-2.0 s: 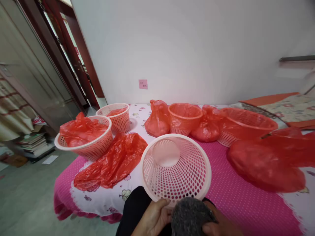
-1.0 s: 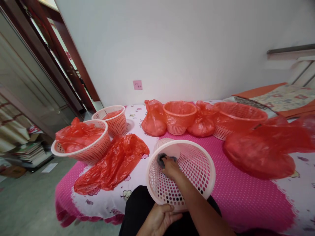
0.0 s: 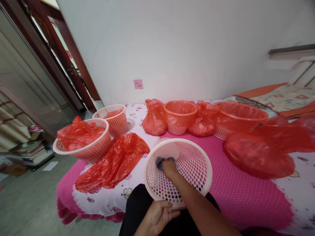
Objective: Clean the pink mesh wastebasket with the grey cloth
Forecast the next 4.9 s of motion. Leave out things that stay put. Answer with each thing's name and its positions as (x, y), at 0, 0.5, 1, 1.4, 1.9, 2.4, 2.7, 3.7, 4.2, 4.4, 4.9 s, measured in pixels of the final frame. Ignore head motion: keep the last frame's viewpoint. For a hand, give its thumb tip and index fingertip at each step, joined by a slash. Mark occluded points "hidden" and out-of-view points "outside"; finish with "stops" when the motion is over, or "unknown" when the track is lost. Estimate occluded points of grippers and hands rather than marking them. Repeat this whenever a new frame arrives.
pink mesh wastebasket: (177, 172) (174, 168) (171, 163) (172, 162) (173, 161) (175, 161) (175, 164) (183, 171) (182, 172) (182, 171) (179, 169)
grey cloth: (162, 163) (161, 172) (160, 187) (166, 198) (173, 201) (171, 199) (171, 198) (169, 162) (170, 166) (170, 169) (168, 186)
left hand: (172, 207)/(178, 197) (169, 203)/(172, 191) (170, 203)/(168, 189) (171, 199)/(171, 193) (168, 190)/(169, 191) (171, 189)/(174, 190) (172, 193)/(172, 189) (178, 208)/(176, 194) (177, 208)/(176, 194) (177, 208)/(176, 193) (174, 208)/(175, 198)
right hand: (165, 165)/(162, 166) (169, 177)/(162, 175) (168, 197)/(162, 196) (179, 209)/(172, 210) (188, 214)/(177, 211) (184, 210)/(173, 208) (183, 208)/(176, 206) (170, 166)/(166, 161) (170, 168)/(166, 167) (172, 173)/(166, 171) (170, 196)/(166, 189)

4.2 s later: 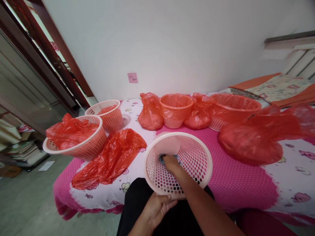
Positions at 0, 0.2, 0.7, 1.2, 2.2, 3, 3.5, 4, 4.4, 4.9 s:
pink mesh wastebasket: (177, 165) (177, 163) (175, 162) (174, 159) (176, 159) (183, 165) (182, 165) (181, 165) (181, 164) (183, 163)
grey cloth: (166, 159) (166, 162) (165, 178) (169, 185) (176, 184) (172, 159) (171, 156) (172, 165) (172, 177) (175, 189)
left hand: (173, 198)/(172, 185) (173, 198)/(172, 184) (170, 198)/(171, 189) (165, 186)/(168, 183) (167, 182)/(175, 185) (174, 189)/(177, 189) (172, 187)/(175, 188) (173, 189)/(175, 189) (174, 192)/(174, 193) (170, 187)/(176, 188)
right hand: (167, 161)/(163, 160) (168, 166)/(163, 164) (166, 187)/(162, 181) (175, 199)/(165, 192) (181, 193)/(176, 186) (171, 155)/(171, 147) (172, 158)/(169, 156) (176, 168)/(171, 167) (175, 184)/(172, 181) (180, 203)/(174, 197)

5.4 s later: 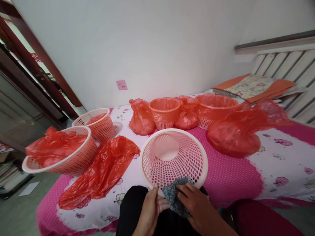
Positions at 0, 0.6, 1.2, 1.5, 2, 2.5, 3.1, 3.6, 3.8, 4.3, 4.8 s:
pink mesh wastebasket: (173, 161) (174, 160) (176, 168) (178, 171) (177, 172) (175, 172) (171, 173) (167, 170) (166, 170) (163, 169) (162, 165)
grey cloth: (175, 195) (175, 191) (183, 177) (176, 169) (164, 164) (166, 163) (163, 177) (158, 190) (157, 194) (159, 201) (162, 199)
left hand: (160, 182)/(166, 191) (170, 189)/(170, 188) (171, 197)/(167, 190) (172, 201)/(169, 189) (171, 202)/(171, 191) (174, 211)/(173, 197) (170, 213)/(170, 200) (166, 213)/(166, 195) (165, 214)/(165, 197) (161, 200)/(165, 195) (159, 200)/(159, 192)
right hand: (190, 212)/(174, 198) (184, 201)/(174, 187) (189, 182)/(183, 169) (182, 174)/(174, 163) (165, 167)/(163, 160) (166, 166)/(163, 164) (166, 180)/(161, 178) (160, 200)/(157, 196) (159, 208)/(156, 201) (163, 215)/(155, 202) (161, 207)/(158, 201)

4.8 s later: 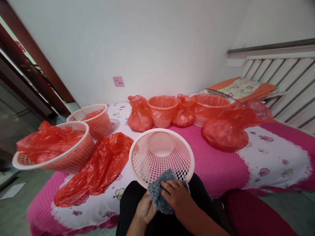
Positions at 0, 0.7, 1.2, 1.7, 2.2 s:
pink mesh wastebasket: (161, 159) (167, 156) (153, 154) (142, 150) (143, 155)
grey cloth: (163, 191) (170, 186) (172, 166) (186, 162) (187, 160)
left hand: (160, 192)/(159, 185) (163, 180)/(167, 176) (151, 175)/(154, 172) (147, 171)/(149, 168) (146, 178)/(148, 178)
right hand: (162, 199)/(158, 193) (171, 191)/(166, 188) (178, 171)/(174, 164) (189, 161)/(189, 159) (188, 161)/(189, 158)

